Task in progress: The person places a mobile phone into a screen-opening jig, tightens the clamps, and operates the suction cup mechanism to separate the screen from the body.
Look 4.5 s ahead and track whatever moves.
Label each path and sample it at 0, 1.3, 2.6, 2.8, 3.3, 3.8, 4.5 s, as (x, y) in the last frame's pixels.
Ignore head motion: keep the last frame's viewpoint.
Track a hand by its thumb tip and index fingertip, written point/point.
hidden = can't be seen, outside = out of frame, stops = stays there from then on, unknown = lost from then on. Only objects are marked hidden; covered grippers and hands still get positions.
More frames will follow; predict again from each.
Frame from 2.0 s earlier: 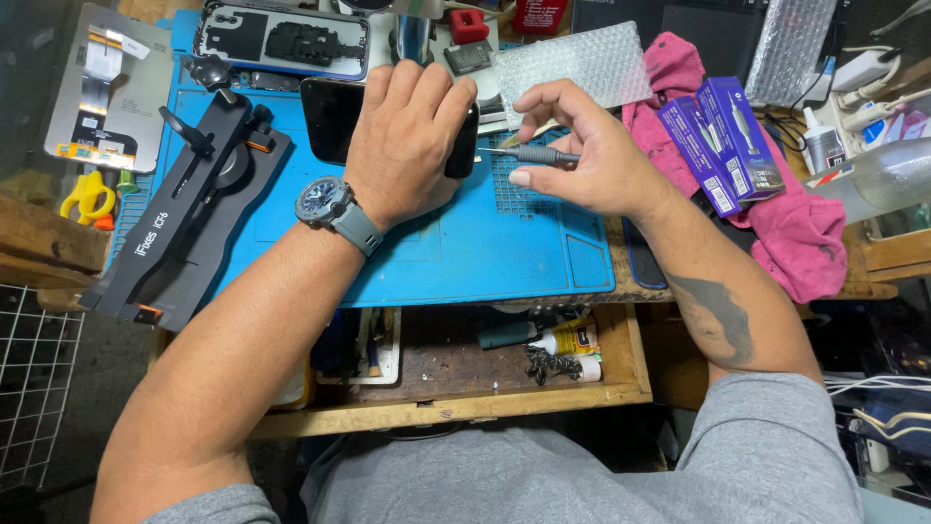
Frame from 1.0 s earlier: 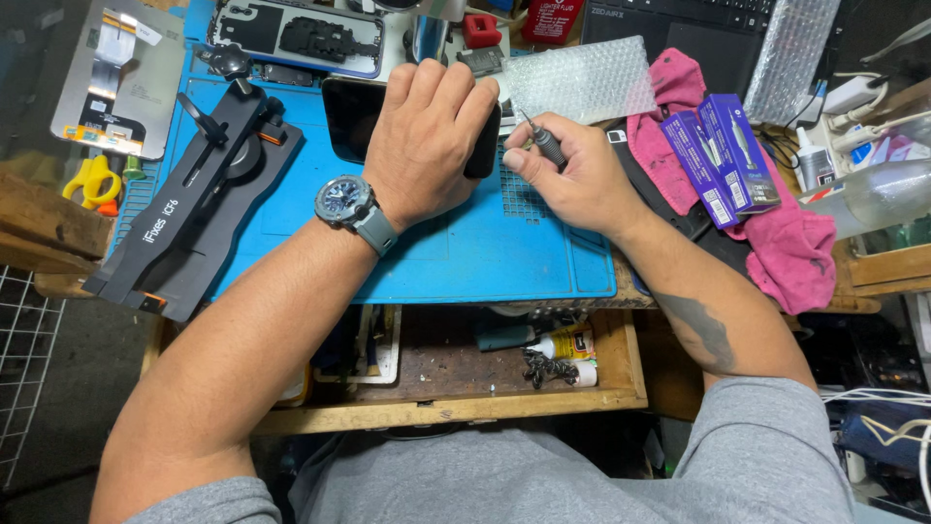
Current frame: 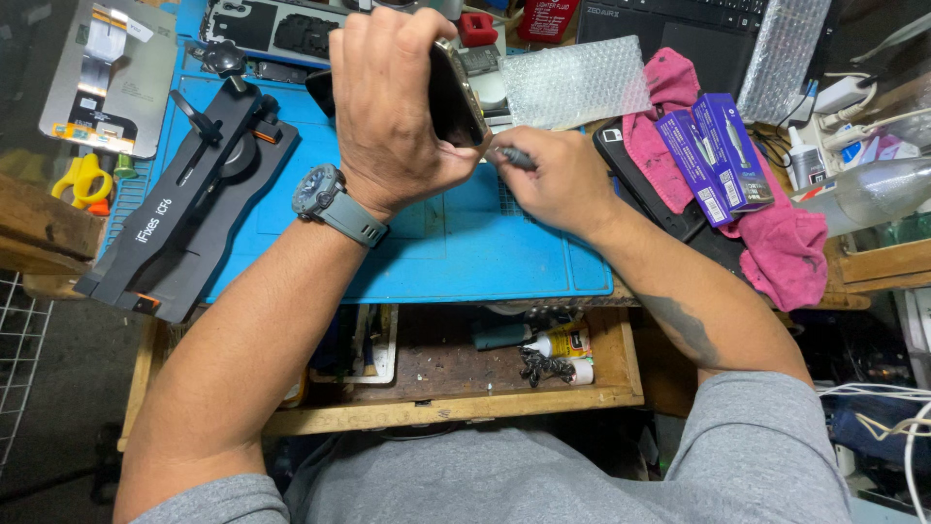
smartphone with black screen and gold frame: (425, 99) (444, 228) (634, 125) (681, 92) (555, 142) (410, 228) (406, 225)
gray precision screwdriver: (516, 157) hidden (567, 160) stops
black screen-opening jig with suction cup arm: (192, 201) (192, 201) (389, 226) (426, 231) (411, 229) (398, 239) (401, 225)
left hand: (479, 110)/(445, 32) (538, 285)/(494, 198) (391, 273)/(360, 212) (451, 265)/(430, 208) (244, 196)/(258, 160) (243, 271)/(184, 222) (485, 281)/(443, 159)
right hand: (498, 161)/(490, 145) (551, 176)/(552, 148) (706, 186)/(678, 103) (752, 170)/(709, 77) (577, 198)/(596, 130) (440, 269)/(434, 206) (532, 231)/(521, 197)

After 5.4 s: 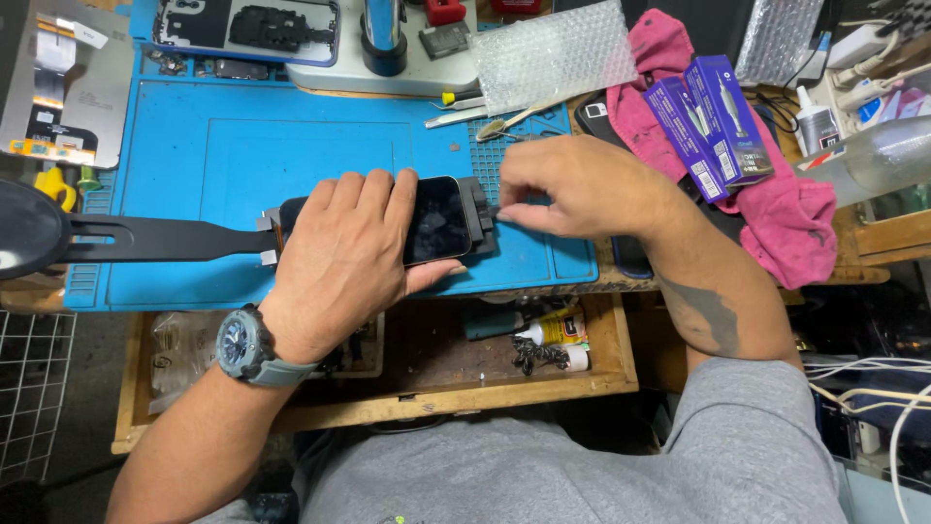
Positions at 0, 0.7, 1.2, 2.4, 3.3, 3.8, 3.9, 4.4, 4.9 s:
right hand: (505, 222)/(506, 202) (496, 223)/(500, 206) (506, 221)/(506, 195) (512, 238)/(482, 166) (469, 267)/(450, 190) (467, 257)/(453, 183) (467, 257)/(449, 179) (472, 259)/(464, 190) (472, 258)/(477, 197)

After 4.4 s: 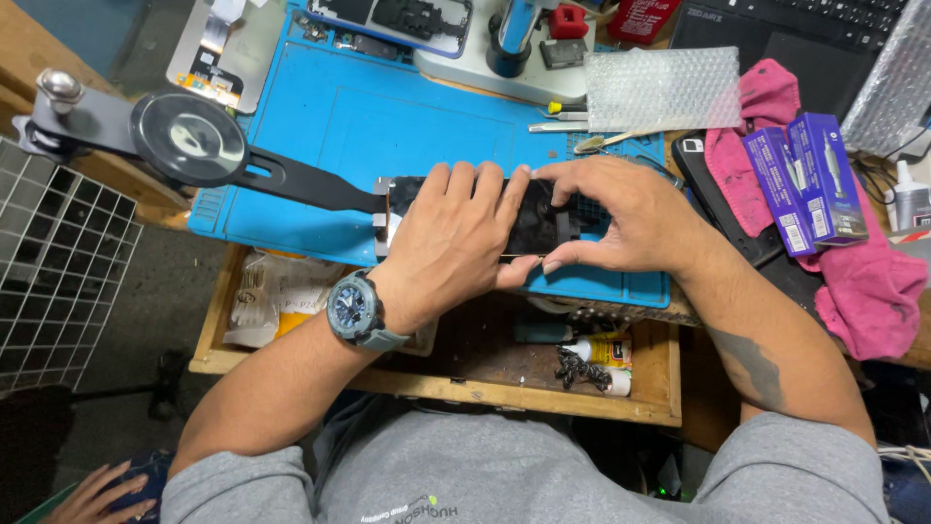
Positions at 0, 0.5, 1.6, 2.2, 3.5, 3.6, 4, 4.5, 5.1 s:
right hand: (550, 265)/(560, 196) (550, 264)/(570, 206) (553, 266)/(581, 209) (577, 268)/(590, 195) (592, 229)/(587, 207) (592, 229)/(594, 207) (594, 233)/(590, 196) (590, 233)/(593, 210) (590, 229)/(592, 209)

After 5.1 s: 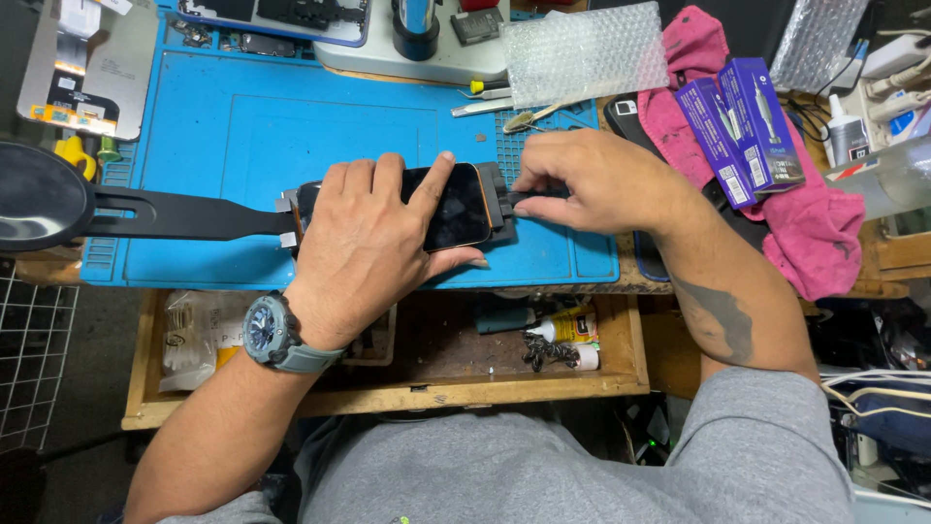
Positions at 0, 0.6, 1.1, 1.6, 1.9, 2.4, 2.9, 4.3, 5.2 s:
smartphone with black screen and gold frame: (394, 213) (396, 214) (394, 216) (395, 213) (397, 211) (399, 213) (399, 213) (439, 280) (441, 281)
black screen-opening jig with suction cup arm: (391, 217) (393, 218) (391, 220) (392, 217) (394, 215) (396, 223) (397, 214) (445, 249) (447, 248)
left hand: (477, 263)/(444, 156) (485, 269)/(410, 148) (483, 260)/(424, 161) (483, 254)/(425, 151) (482, 251)/(426, 151) (255, 353)/(67, 346) (133, 229)/(19, 219) (444, 233)/(398, 202) (447, 237)/(380, 210)
right hand: (523, 212)/(522, 191) (524, 215)/(526, 195) (526, 212)/(522, 190) (525, 210)/(526, 191) (530, 210)/(525, 187) (529, 214)/(529, 196) (525, 210)/(532, 189) (535, 315)/(536, 340) (515, 337)/(541, 302)

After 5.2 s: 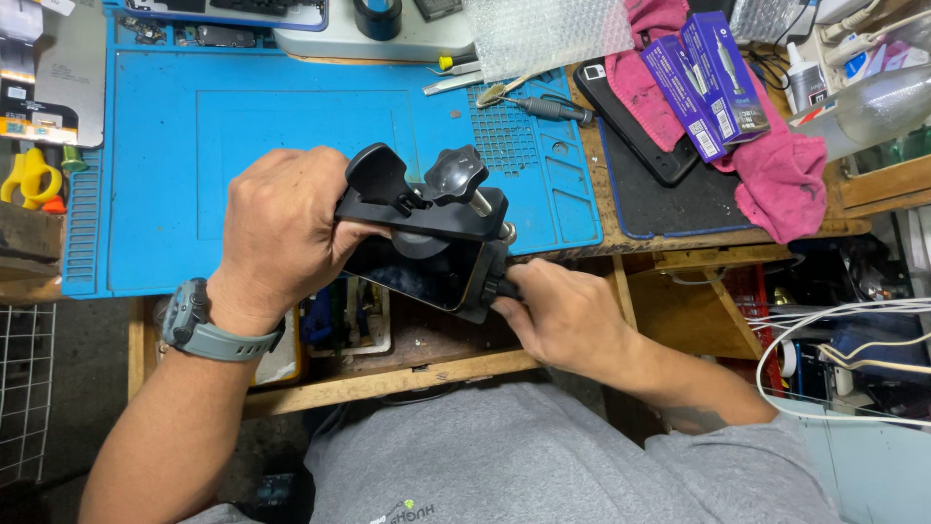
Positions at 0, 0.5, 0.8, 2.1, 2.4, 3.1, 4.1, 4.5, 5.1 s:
smartphone with black screen and gold frame: (410, 266) (412, 238) (389, 206) stops
black screen-opening jig with suction cup arm: (412, 233) (405, 194) (384, 169) (368, 186) (369, 188) (370, 184) (363, 189) stops
left hand: (408, 221)/(336, 199) (392, 190)/(341, 166) (389, 183)/(337, 157) (425, 192)/(443, 123) (431, 182)/(434, 118) (427, 187)/(447, 109) (424, 221)/(412, 131) (429, 223)/(407, 156) (430, 217)/(407, 158)
right hand: (492, 315)/(514, 278) (478, 297)/(494, 208) (477, 243)/(470, 145) (479, 181)/(464, 148) (484, 174)/(462, 140) (486, 179)/(465, 144) (497, 195)/(463, 140) (477, 202)/(476, 143) (480, 196)/(477, 144)

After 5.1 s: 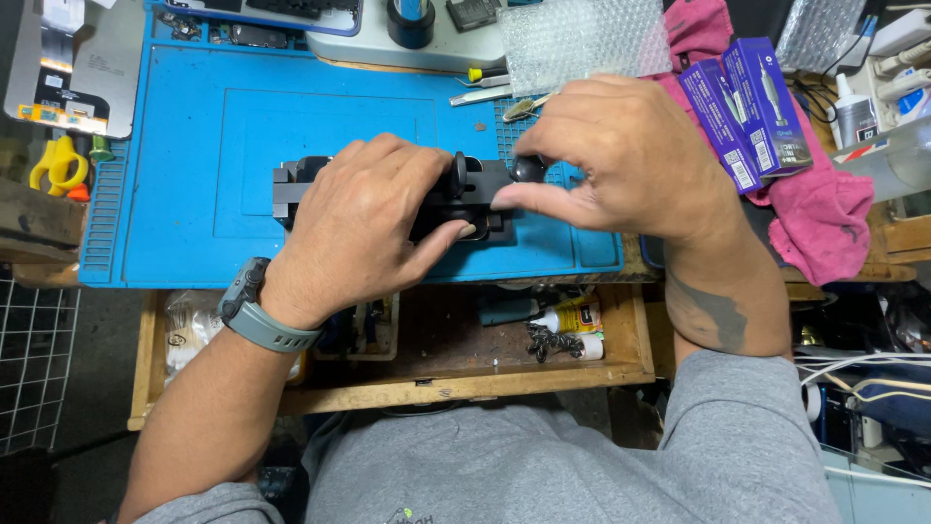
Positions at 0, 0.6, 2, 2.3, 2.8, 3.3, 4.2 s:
left hand: (463, 226)/(446, 166) (465, 221)/(449, 168) (461, 222)/(474, 128) (460, 225)/(472, 130) (455, 224)/(479, 132) (445, 224)/(470, 135) (422, 236)/(393, 167)

